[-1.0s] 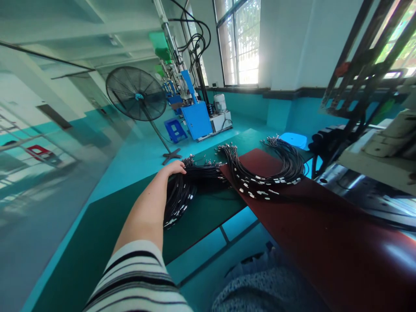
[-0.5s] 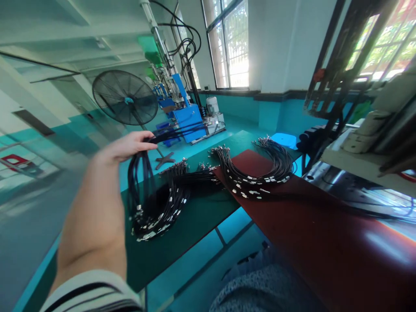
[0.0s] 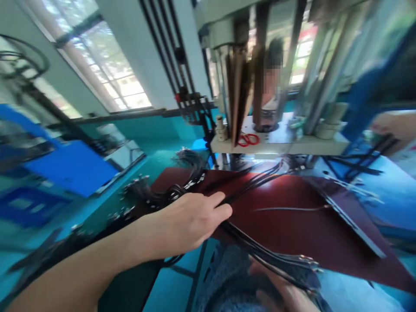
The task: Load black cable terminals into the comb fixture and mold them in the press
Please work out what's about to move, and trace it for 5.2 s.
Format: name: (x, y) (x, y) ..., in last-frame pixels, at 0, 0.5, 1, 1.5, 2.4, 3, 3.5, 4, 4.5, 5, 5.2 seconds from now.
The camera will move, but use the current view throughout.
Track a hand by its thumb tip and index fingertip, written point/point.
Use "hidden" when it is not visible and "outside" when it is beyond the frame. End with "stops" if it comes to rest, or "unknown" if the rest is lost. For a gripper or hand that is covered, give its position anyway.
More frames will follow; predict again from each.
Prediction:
black cable bundle with metal terminals: (218, 218) (256, 192) (259, 252) (264, 252) (267, 250) (249, 185) stops
dark metal comb fixture bar: (353, 224) (353, 224) (353, 224) (353, 224) (353, 224) (336, 208) (320, 202) (294, 201) (302, 202) stops
left hand: (212, 218)/(221, 218) (248, 199)/(276, 195) (257, 270)/(272, 249) (302, 226)/(299, 239) (312, 230)/(310, 232) (295, 214)/(292, 222) (299, 222)/(288, 223) (305, 230)/(301, 234) (295, 214)/(292, 218) (303, 222)/(299, 226) (305, 221)/(297, 228)

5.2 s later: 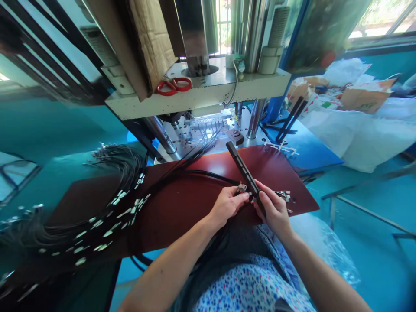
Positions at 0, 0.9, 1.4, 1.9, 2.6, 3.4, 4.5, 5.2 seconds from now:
black cable bundle with metal terminals: (195, 172) (188, 173) (185, 173) (180, 174) (179, 173) (171, 176) (161, 180) (161, 181)
dark metal comb fixture bar: (246, 177) (246, 176) (240, 179) (243, 178) (240, 181) (240, 183) (239, 186) (241, 182)
left hand: (252, 192)/(248, 200) (236, 181)/(237, 188) (246, 189)/(239, 192) (232, 180)/(228, 185) (238, 186)/(233, 189) (230, 182)/(225, 186) (223, 182)/(216, 185) (210, 176)/(212, 184)
right hand: (258, 192)/(254, 181) (258, 190)/(253, 180) (254, 193)/(248, 182) (255, 191)/(251, 181) (252, 193)/(247, 184) (251, 194)/(246, 185) stops

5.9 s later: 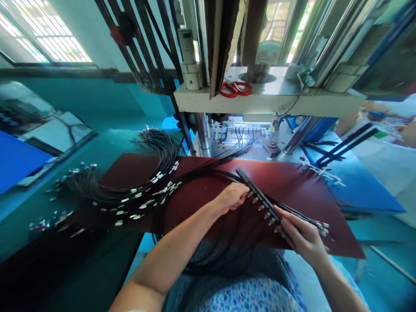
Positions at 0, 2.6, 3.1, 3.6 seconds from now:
black cable bundle with metal terminals: (198, 174) (205, 181) stops
black cable bundle with metal terminals: (202, 166) (229, 160) (257, 184) (261, 212)
dark metal comb fixture bar: (264, 202) (278, 206) stops
dark metal comb fixture bar: (244, 127) hidden (259, 147) (300, 179)
left hand: (249, 190)/(242, 195) (249, 149)/(247, 161) (280, 183)/(277, 193) (287, 217)/(279, 227)

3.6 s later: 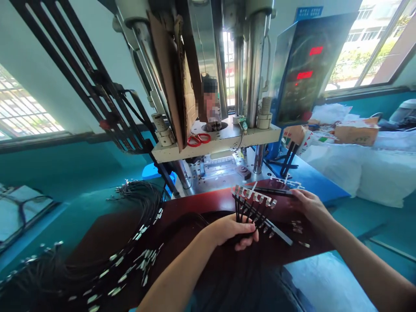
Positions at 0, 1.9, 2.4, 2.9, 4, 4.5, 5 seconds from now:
black cable bundle with metal terminals: (198, 217) (198, 217) (198, 217) (198, 217) (229, 200) (233, 204) (232, 212)
black cable bundle with metal terminals: (240, 232) (104, 167) (141, 193) hidden hidden hidden hidden
dark metal comb fixture bar: (272, 227) (272, 227) (272, 227) (254, 196) hidden hidden (231, 171)
dark metal comb fixture bar: (273, 192) (250, 190) stops
left hand: (258, 228)/(256, 241) (46, 147)/(43, 145) (124, 190)/(123, 191) (219, 285)/(220, 261) (228, 174)/(226, 181) (223, 172)/(227, 176) (215, 170)/(211, 166)

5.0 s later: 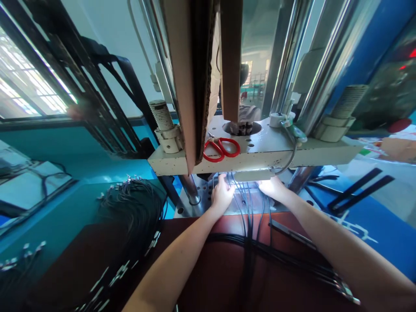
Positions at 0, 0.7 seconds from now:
left hand: (233, 186)/(228, 178) (256, 190)/(255, 174)

